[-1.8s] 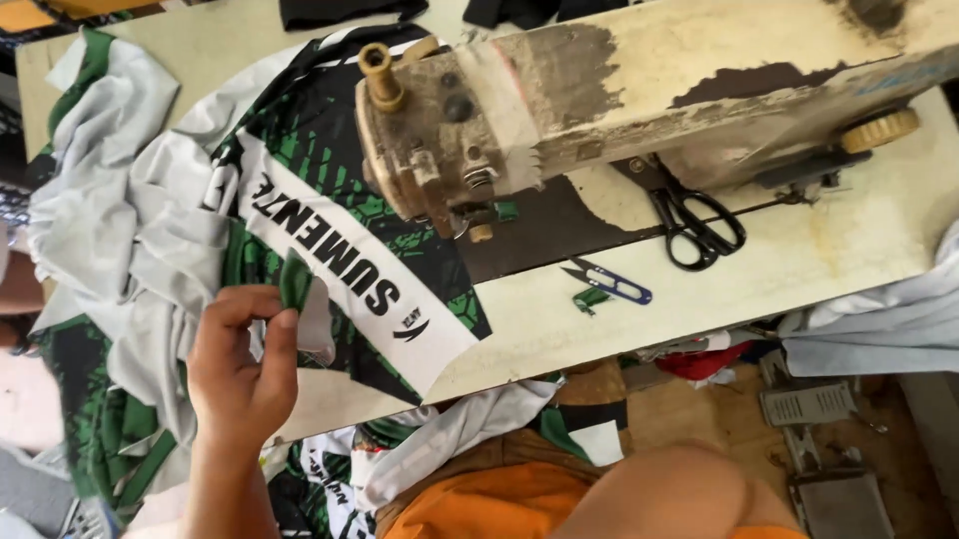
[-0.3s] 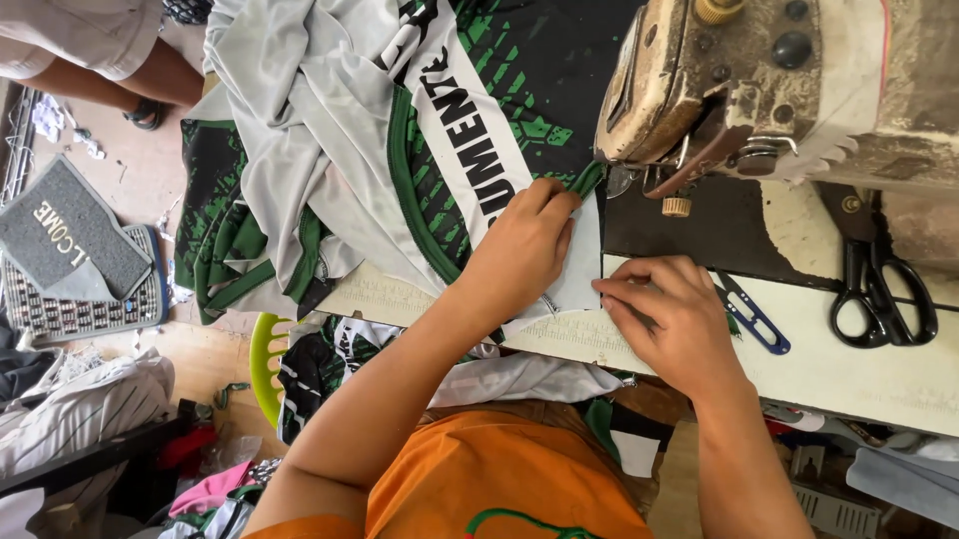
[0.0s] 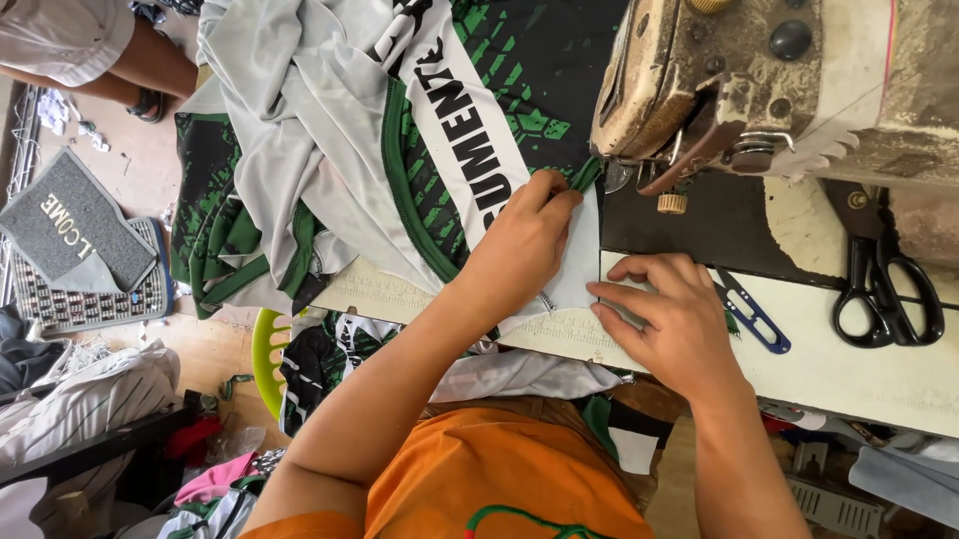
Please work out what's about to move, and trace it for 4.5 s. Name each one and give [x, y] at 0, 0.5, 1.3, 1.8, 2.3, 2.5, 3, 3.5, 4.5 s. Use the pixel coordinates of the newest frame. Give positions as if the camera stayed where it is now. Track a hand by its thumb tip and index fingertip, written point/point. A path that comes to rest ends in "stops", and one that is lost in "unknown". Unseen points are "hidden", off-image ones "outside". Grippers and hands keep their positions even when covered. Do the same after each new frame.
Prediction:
left hand: [565, 213]/[577, 199] [565, 221]/[578, 198] [563, 208]/[582, 192] [562, 206]/[581, 188] [561, 203]/[579, 186] [563, 202]/[580, 185] [564, 198]/[582, 183] [573, 187]/[590, 178] [571, 199]/[589, 177]
right hand: [598, 300]/[595, 290] [593, 307]/[593, 303] [585, 313]/[583, 303] [608, 306]/[598, 297] [602, 307]/[597, 302] [595, 309]/[593, 301] [589, 302]/[590, 299] [572, 307]/[575, 303] [571, 314]/[573, 308]

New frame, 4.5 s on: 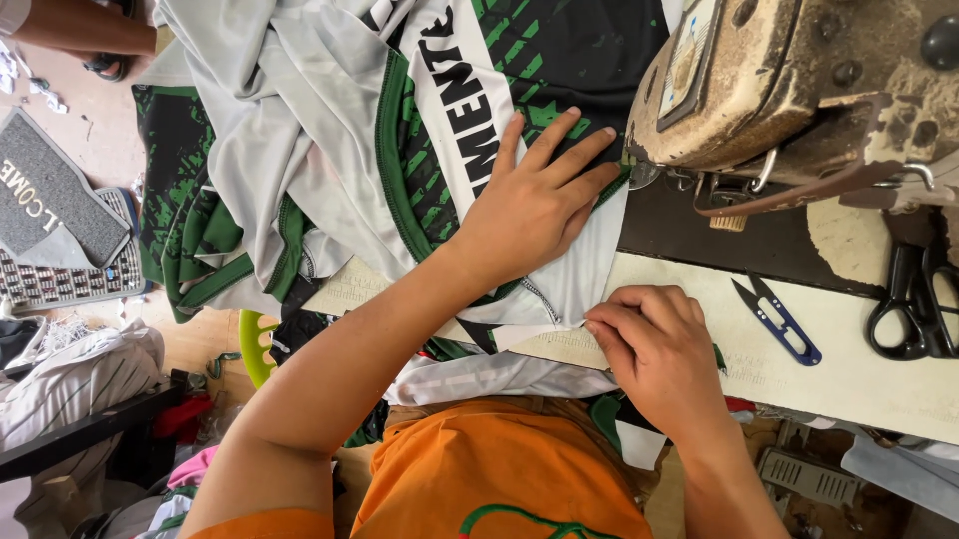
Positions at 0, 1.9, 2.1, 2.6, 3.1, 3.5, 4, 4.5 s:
green, black and white lettered jersey: [462, 97] [458, 113] [462, 120] [464, 116] [466, 112] [460, 105] [457, 86] [460, 92]
left hand: [594, 194]/[615, 169] [604, 258]/[612, 229] [591, 280]/[584, 274] [590, 281]/[581, 271] [575, 270]/[592, 239] [571, 277]/[590, 222] [577, 232]/[601, 177] [579, 277]/[576, 258]
right hand: [591, 323]/[592, 315] [863, 304]/[868, 302] [704, 301]/[699, 290] [624, 324]/[600, 308] [632, 308]/[604, 288] [628, 309]/[597, 290] [637, 272]/[606, 252] [626, 312]/[600, 286]

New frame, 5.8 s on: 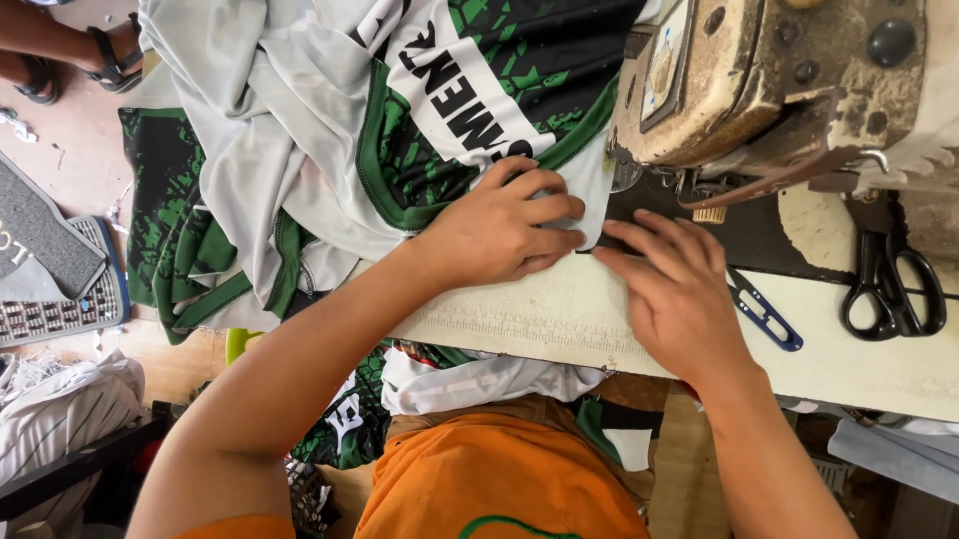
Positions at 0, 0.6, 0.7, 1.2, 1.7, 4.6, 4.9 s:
green, black and white lettered jersey: [450, 97] [452, 100] [451, 100] [453, 92] [445, 74] [398, 71] [398, 71]
left hand: [577, 248]/[573, 242] [577, 247]/[575, 240] [577, 245]/[575, 242] [574, 248]/[575, 242] [586, 197]/[583, 190] [626, 112]/[661, 90] [482, 173]/[496, 159]
right hand: [637, 275]/[600, 258] [639, 266]/[601, 250] [642, 272]/[605, 266] [629, 274]/[594, 256] [645, 229]/[606, 206] unknown

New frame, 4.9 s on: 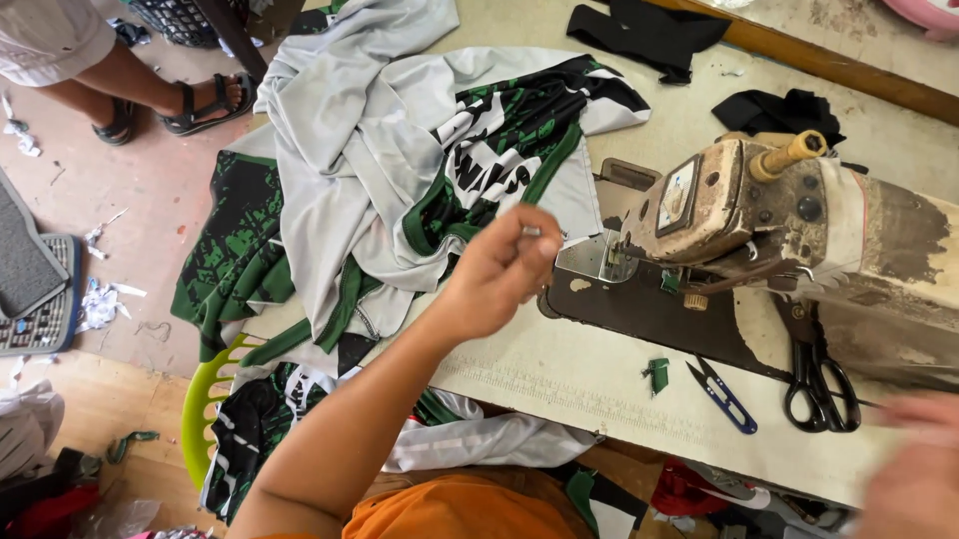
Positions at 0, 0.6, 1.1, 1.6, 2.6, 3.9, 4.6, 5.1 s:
blue thread snips: [724, 395] [724, 395] [724, 395] [724, 395] [724, 395] [724, 395] [730, 397] [651, 423]
left hand: [544, 247]/[556, 238] [558, 314]/[554, 315] [616, 285]/[620, 278] [639, 296]/[678, 270] [618, 248]/[612, 248] [639, 416]/[642, 410] [611, 389]/[605, 389] [611, 393]/[613, 390]
right hand: [923, 427]/[896, 388] [658, 285]/[642, 312] [657, 309]/[638, 345] [643, 284]/[637, 310] [686, 322]/[655, 343] [668, 459]/[638, 450] [752, 419]/[734, 388] [646, 431]/[652, 415]

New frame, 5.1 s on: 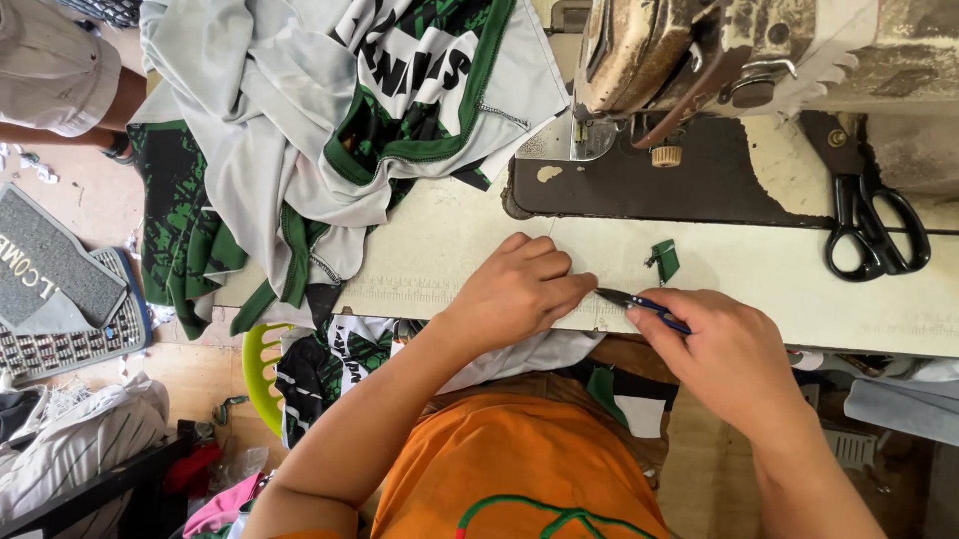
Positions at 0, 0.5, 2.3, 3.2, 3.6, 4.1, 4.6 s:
blue thread snips: [644, 308] [771, 234] [792, 226] hidden hidden hidden hidden
left hand: [587, 286]/[589, 282] [550, 305]/[563, 312] [551, 112]/[557, 122] stops
right hand: [637, 319]/[649, 299] [748, 237]/[769, 209] [848, 240]/[832, 236] [649, 125]/[646, 111] [646, 128]/[647, 110] [646, 124]/[651, 125] [620, 117]/[627, 106]

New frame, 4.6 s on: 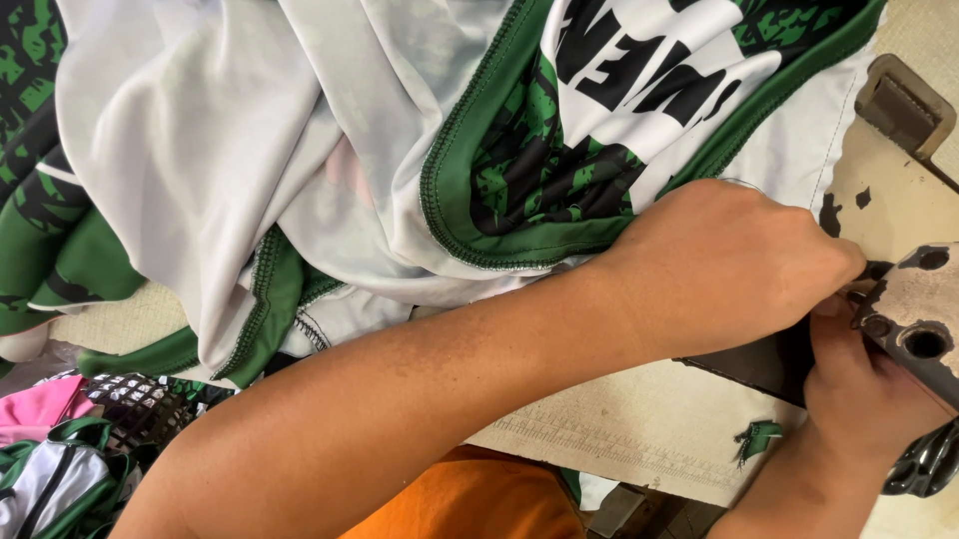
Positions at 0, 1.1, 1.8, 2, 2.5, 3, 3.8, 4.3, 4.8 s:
left hand: [785, 264]/[791, 281] [797, 285]/[802, 288] [788, 283]/[796, 295] [788, 282]/[799, 296] [789, 279]/[800, 294] [790, 280]/[798, 295] [786, 288]/[798, 299] stops
right hand: [831, 277]/[858, 277] [793, 299]/[825, 327] [790, 302]/[829, 334] [787, 300]/[825, 331] [790, 299]/[823, 332] [793, 297]/[822, 332] [799, 330]/[831, 320] [816, 343]/[823, 321] [818, 343]/[831, 312]

